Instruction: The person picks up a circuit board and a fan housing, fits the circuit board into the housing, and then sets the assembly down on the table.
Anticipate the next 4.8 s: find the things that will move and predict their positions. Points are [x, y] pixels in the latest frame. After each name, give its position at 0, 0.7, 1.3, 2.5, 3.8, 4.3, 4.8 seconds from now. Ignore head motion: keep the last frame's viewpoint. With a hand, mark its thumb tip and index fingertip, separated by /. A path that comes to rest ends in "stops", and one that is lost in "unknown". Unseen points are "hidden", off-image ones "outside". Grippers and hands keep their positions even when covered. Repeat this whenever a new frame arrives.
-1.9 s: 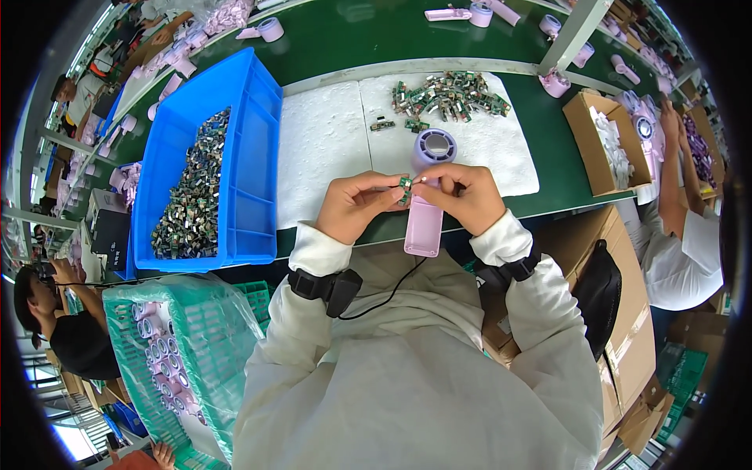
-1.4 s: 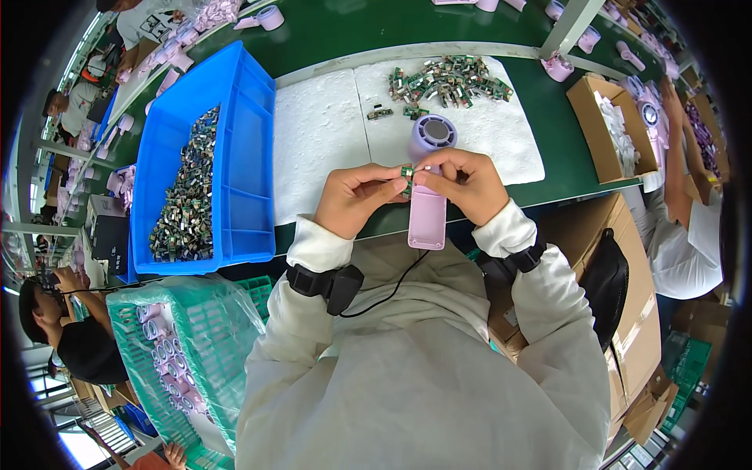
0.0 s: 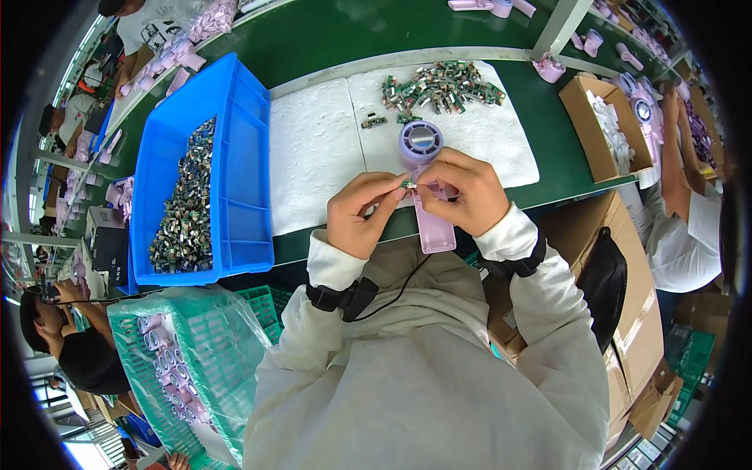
lilac fan housing: [428, 190] [424, 181] [438, 180] [445, 185] outside stops
left hand: [398, 195]/[403, 177] [397, 204]/[402, 181] [401, 192]/[406, 163] [399, 209]/[380, 165] [458, 150]/[467, 124] [463, 178]/[477, 154] [464, 188]/[479, 167]
right hand: [428, 196]/[426, 184] [415, 198]/[416, 190] [422, 187]/[426, 178] [408, 183]/[409, 171] [456, 133]/[451, 134] [447, 169]/[445, 168] [446, 179]/[445, 181]

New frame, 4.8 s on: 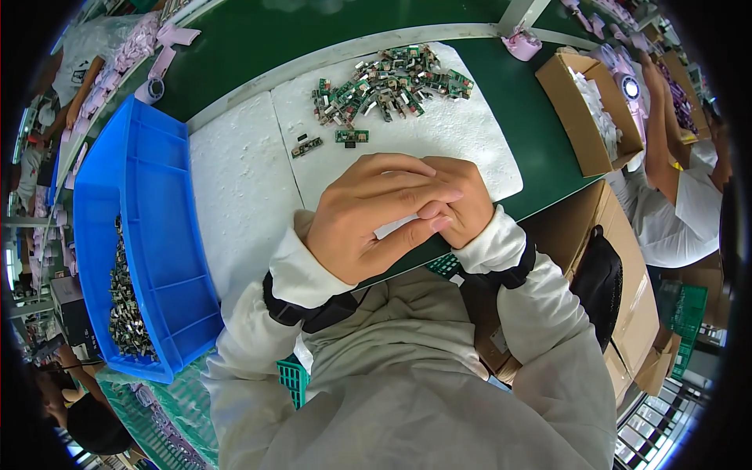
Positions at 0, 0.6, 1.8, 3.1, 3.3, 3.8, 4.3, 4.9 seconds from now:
small green circuit board: [307, 147] [307, 147] [307, 147] [307, 147] [307, 147] [307, 147] [307, 147] [338, 170]
left hand: [431, 223]/[450, 193] [424, 208]/[444, 174] [410, 196]/[425, 177] [403, 189]/[415, 168] [402, 187]/[409, 171] [377, 157]/[375, 142] [336, 144]/[342, 125] [349, 157]/[354, 139]
right hand: [408, 207]/[406, 206] [407, 198]/[418, 184] [413, 188]/[429, 168] [406, 174]/[424, 171] [404, 178]/[421, 172] stops

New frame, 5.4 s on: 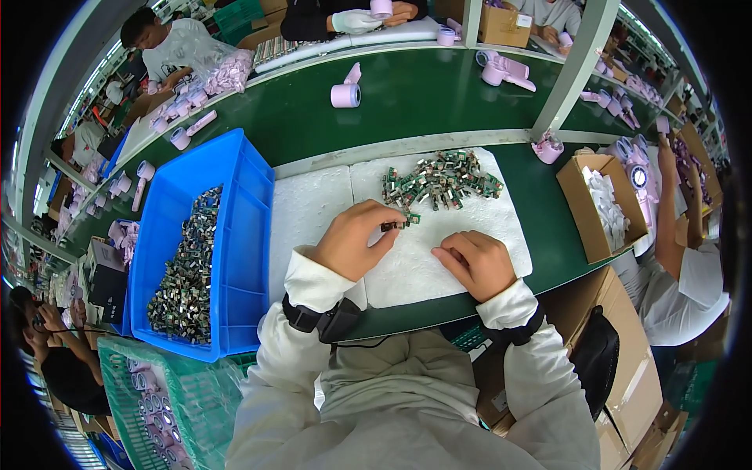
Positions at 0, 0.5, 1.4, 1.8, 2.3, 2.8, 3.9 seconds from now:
lilac fan housing: [347, 90] [347, 90] [347, 90] [347, 90] [369, 70] [267, 321] [319, 331]
left hand: [395, 238]/[402, 222] [388, 227]/[396, 219] [406, 219]/[410, 213] [414, 224]/[418, 214] [427, 211]/[429, 200] [379, 310]/[371, 298] [370, 325]/[364, 307]
right hand: [439, 254]/[450, 251] [436, 251]/[447, 249] [458, 252]/[464, 247] [420, 89]/[433, 95] [391, 94]/[410, 78] [397, 242]/[363, 240] [375, 293]/[367, 279]

